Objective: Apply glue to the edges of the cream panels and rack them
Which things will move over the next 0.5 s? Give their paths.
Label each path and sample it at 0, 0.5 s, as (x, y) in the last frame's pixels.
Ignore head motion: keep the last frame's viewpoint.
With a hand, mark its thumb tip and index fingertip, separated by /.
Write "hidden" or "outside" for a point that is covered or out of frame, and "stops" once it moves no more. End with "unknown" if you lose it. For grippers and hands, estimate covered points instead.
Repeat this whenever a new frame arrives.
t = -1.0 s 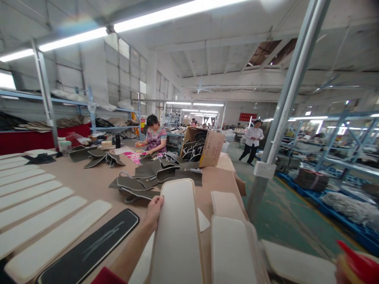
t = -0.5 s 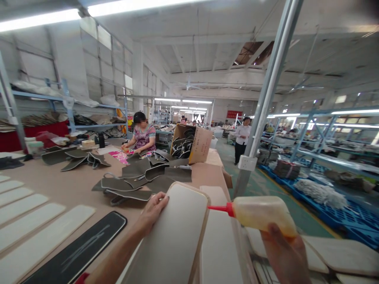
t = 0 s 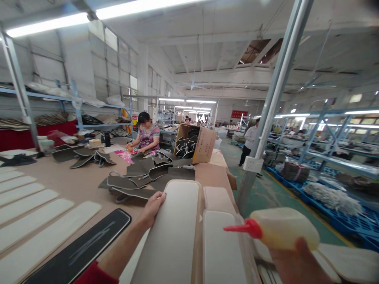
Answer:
glue squeeze bottle with red nozzle: (281, 228) (273, 219)
right hand: (294, 233)/(278, 221) (279, 229)/(283, 212)

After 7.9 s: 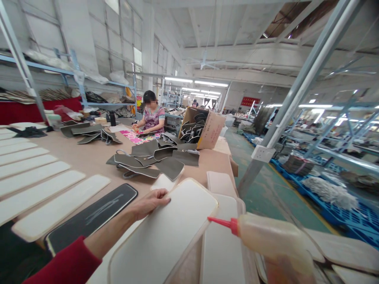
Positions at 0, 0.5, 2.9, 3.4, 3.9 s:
glue squeeze bottle with red nozzle: (271, 239) (267, 226) hidden hidden (239, 205)
long cream panel with rounded corners: (163, 238) (164, 233) (173, 228) (175, 222) (178, 221)
left hand: (173, 200)/(171, 201) (172, 197)/(170, 198) (179, 188)/(175, 191) (179, 184)/(175, 187) (181, 186)/(175, 188)
right hand: (274, 249)/(279, 237) (275, 233)/(277, 229) unknown

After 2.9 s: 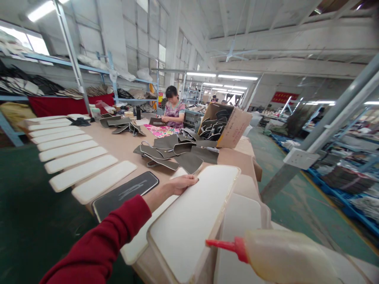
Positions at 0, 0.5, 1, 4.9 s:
glue squeeze bottle with red nozzle: hidden hidden (268, 206) outside
long cream panel with rounded corners: (194, 215) (196, 210) (199, 210) (209, 201)
left hand: (202, 180)/(197, 183) (202, 176)/(197, 178) (203, 179)/(197, 180) (205, 184)/(221, 185)

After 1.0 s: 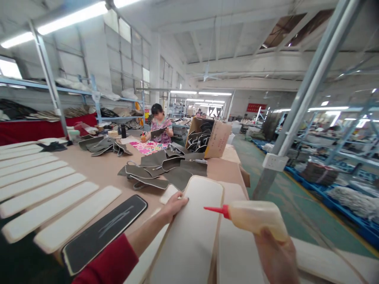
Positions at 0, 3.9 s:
glue squeeze bottle with red nozzle: (253, 218) (349, 248)
long cream panel with rounded corners: (191, 234) (199, 222)
left hand: (192, 197)/(186, 199) (194, 203)/(210, 201)
right hand: (261, 221)/(263, 209) (349, 249)/(375, 242)

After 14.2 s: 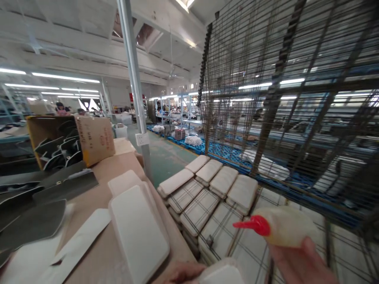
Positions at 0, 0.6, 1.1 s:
glue squeeze bottle with red nozzle: (284, 227) (267, 214) (224, 193)
right hand: (301, 234)/(287, 220) (295, 215)/(257, 183) (240, 192)/(217, 170)

